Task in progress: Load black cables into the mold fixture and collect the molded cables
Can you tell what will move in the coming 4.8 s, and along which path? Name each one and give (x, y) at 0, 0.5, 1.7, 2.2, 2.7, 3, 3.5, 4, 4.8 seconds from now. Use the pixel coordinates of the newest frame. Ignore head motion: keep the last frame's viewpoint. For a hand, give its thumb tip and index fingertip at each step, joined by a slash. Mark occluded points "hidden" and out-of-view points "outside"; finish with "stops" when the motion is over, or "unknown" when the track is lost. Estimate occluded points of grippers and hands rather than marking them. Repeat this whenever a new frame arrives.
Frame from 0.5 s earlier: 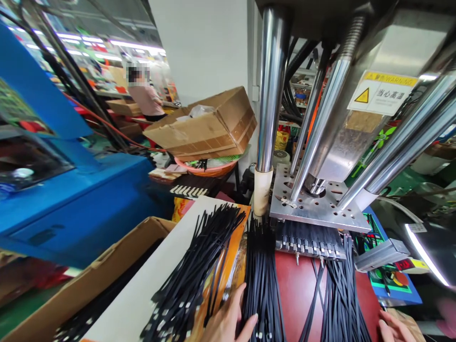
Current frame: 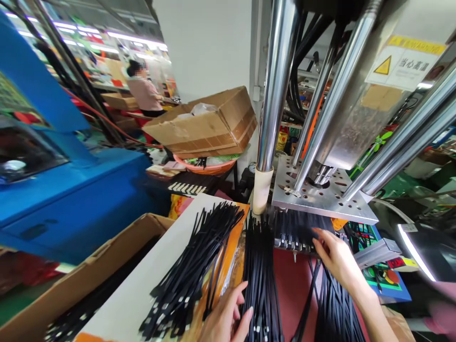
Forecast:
bunch of molded black cables: (301, 229) hidden outside (258, 331) (186, 276) hidden hidden hidden hidden
black flat cable: (309, 297) (309, 297) (309, 297) (309, 297) (309, 297) (309, 297) (310, 303) outside (304, 334)
black flat cable: hidden hidden hidden hidden hidden hidden (274, 315) (297, 300) outside

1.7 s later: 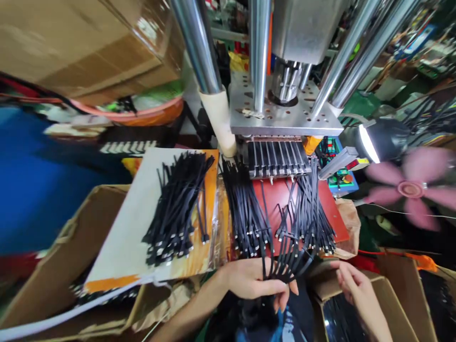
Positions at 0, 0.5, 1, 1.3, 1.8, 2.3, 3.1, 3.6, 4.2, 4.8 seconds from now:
bunch of molded black cables: (286, 258) (240, 236) (157, 225) hidden hidden hidden hidden hidden hidden hidden
black flat cable: (280, 207) (280, 207) (280, 207) (280, 207) (283, 210) (272, 256) (275, 227) (267, 222) (259, 216) (252, 207)
black flat cable: hidden hidden hidden hidden (252, 225) (270, 210) (264, 233) (254, 223) (254, 220) (248, 208)
left hand: (290, 290)/(294, 305) (222, 292)/(232, 288) (152, 290)/(128, 267) (197, 289)/(203, 269) (261, 242)/(267, 251) (275, 232)/(285, 237) (274, 211)/(276, 219) (270, 207)/(264, 212) (266, 204)/(258, 209) (256, 167)/(251, 171)
right hand: (339, 265)/(330, 264) (228, 229)/(229, 230) (239, 221)/(251, 213) (267, 235)/(271, 240) (279, 228)/(286, 238) (280, 276)/(292, 292) (271, 239)/(269, 248) (265, 229)/(258, 233) (260, 221)/(263, 232) (254, 244)/(265, 254)

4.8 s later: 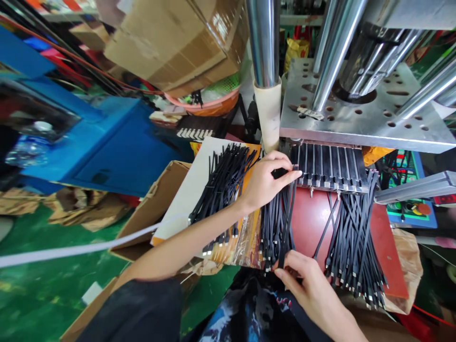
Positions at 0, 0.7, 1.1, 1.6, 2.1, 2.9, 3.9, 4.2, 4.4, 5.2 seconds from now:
black flat cable: (289, 220) (304, 162) (304, 163) (305, 163) hidden hidden (303, 161) stops
black flat cable: (285, 220) (295, 160) (294, 159) (295, 157) hidden hidden (294, 161) stops
black flat cable: (326, 226) (326, 226) (326, 226) (326, 226) (326, 226) (326, 226) (314, 236) (306, 226) (315, 240) (324, 251)
black flat cable: hidden hidden hidden hidden hidden hidden (279, 216) (291, 232) (296, 252) (307, 249)
left hand: (301, 173)/(295, 177) (290, 189)/(300, 180) (297, 180)/(301, 176) (298, 178)/(301, 175) (302, 196)/(306, 177) (302, 140)/(302, 142) (285, 218)/(272, 233) (310, 265)/(301, 280) (310, 298)/(285, 304) (328, 238)/(323, 248)
right hand: (282, 259)/(292, 275) (297, 153)/(298, 155) (298, 153)/(304, 154) (299, 153)/(306, 157) (312, 162)/(305, 157) (319, 142)/(311, 135) (311, 260)/(319, 279) (295, 286)/(304, 298) (309, 255)/(304, 263) (313, 256)/(308, 252)

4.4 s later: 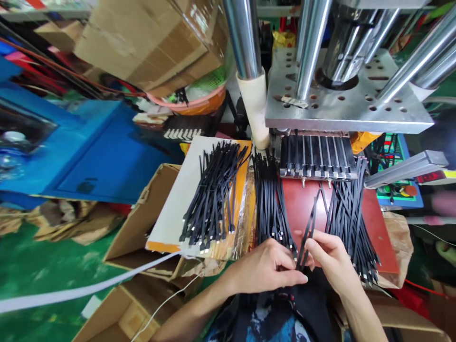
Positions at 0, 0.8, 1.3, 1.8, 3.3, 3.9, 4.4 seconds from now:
black flat cable: (309, 228) (318, 238) (296, 214) (310, 152) hidden (308, 153) (308, 153)
black flat cable: (292, 242) (300, 236) (291, 215) (297, 154) hidden (301, 153) (301, 153)
black flat cable: hidden hidden hidden hidden hidden (331, 216) (310, 221)
black flat cable: hidden hidden hidden hidden hidden (263, 204) (276, 202)
left hand: (306, 283)/(283, 291) (318, 224)/(315, 235) (310, 180)/(305, 183) (295, 151)/(298, 138) (310, 136)/(306, 138) (266, 207)/(262, 212) (280, 214)/(273, 226)
right hand: (303, 242)/(300, 251) (308, 243)/(302, 240) (286, 243)/(295, 259) (305, 151)/(312, 161) (316, 128)/(309, 122) (332, 220)/(337, 228) (313, 254)/(315, 265)

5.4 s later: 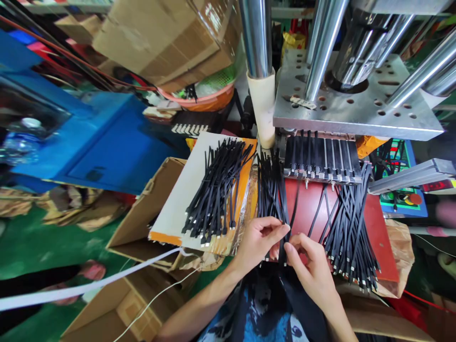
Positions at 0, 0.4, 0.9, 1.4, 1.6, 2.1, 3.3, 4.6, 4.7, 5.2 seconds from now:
black flat cable: (293, 217) (315, 227) (325, 245) (314, 245) (318, 234) (342, 162) hidden (329, 158) stops
black flat cable: (282, 223) (294, 246) (315, 244) (310, 240) (310, 230) (332, 156) hidden (321, 157) stops
black flat cable: hidden hidden hidden hidden hidden hidden hidden (273, 212) (278, 214) (299, 217)
left hand: (289, 225)/(283, 235) (307, 264)/(298, 270) (330, 233)/(330, 241) (339, 234)/(322, 229) (336, 205)/(323, 209) (314, 148)/(312, 137) (333, 163)/(333, 144) (277, 224)/(279, 229) (281, 225)/(280, 236) (301, 233)/(298, 244)
right hand: (286, 246)/(287, 257) (305, 243)/(304, 254) (315, 251)/(307, 246) (314, 237)/(317, 253) (306, 237)/(315, 255) (336, 164)/(346, 178) (342, 152)/(333, 141) (284, 244)/(288, 255) (292, 236)/(300, 248) (307, 236)/(312, 244)

